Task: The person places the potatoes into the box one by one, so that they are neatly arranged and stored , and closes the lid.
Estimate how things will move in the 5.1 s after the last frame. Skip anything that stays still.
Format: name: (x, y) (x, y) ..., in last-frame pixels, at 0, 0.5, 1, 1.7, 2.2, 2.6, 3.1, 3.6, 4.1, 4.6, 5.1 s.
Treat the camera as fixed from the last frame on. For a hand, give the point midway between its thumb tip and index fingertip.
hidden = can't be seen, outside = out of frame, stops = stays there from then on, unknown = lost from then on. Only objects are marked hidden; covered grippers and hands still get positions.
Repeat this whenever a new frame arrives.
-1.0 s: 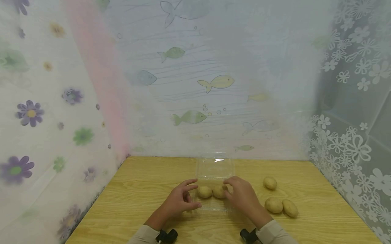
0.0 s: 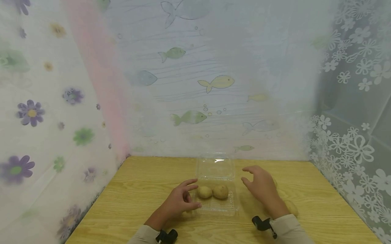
small yellow potato: (272, 184) (272, 184) (272, 184) (272, 184) (269, 183) (269, 183) (269, 183) (268, 181) (265, 178) (266, 180) (266, 184)
left hand: (198, 193) (199, 193) (199, 193) (198, 192) (198, 192) (198, 192) (198, 192) (198, 192) (198, 192) (202, 200) (207, 206)
right hand: (240, 174) (253, 170) (261, 171) (268, 177) (268, 186) (267, 182) (268, 181) (266, 179) (262, 176) (263, 179) (260, 182)

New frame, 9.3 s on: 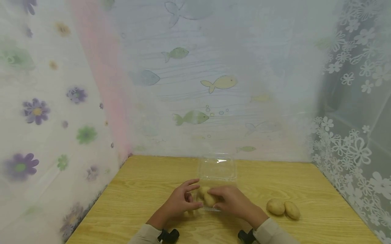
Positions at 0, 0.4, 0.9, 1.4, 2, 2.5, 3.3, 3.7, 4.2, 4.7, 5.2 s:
right hand: (208, 200) (205, 199) (203, 202) (202, 202) (205, 204) (205, 203) (207, 202) (212, 196) (227, 191) (248, 185) (273, 179)

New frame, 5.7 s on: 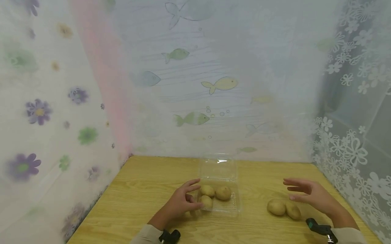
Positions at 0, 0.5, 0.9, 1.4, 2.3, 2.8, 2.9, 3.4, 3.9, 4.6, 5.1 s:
oblong yellow potato: (293, 211) (293, 211) (293, 211) (293, 210) (295, 207) (288, 198) (292, 200) (292, 197) (294, 191) (286, 185) (280, 181)
left hand: (200, 191) (201, 191) (201, 191) (201, 191) (200, 191) (196, 183) (199, 189) stops
right hand: (285, 186) (290, 195) (290, 201) (290, 205) (293, 200) (286, 191) (290, 193) (289, 190) (288, 188) (279, 182) (272, 178)

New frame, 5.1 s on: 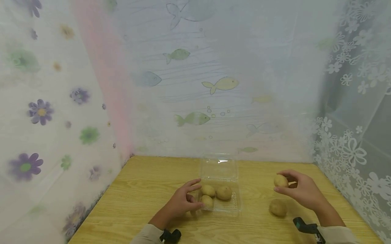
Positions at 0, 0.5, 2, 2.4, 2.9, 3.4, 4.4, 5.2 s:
oblong yellow potato: (281, 182) (273, 182) (237, 182) (235, 185) (231, 191) (229, 195) (227, 200) (227, 201)
right hand: (273, 179) (265, 181) (231, 183) (228, 185) (225, 191) (223, 195) (221, 201) (221, 201)

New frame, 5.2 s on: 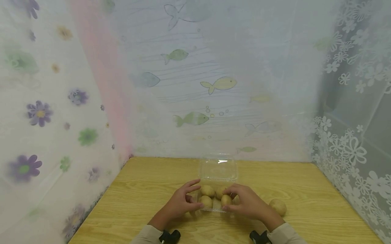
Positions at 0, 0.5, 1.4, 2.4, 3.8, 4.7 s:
oblong yellow potato: (226, 201) (226, 201) (226, 202) (224, 202) (218, 202) (217, 202)

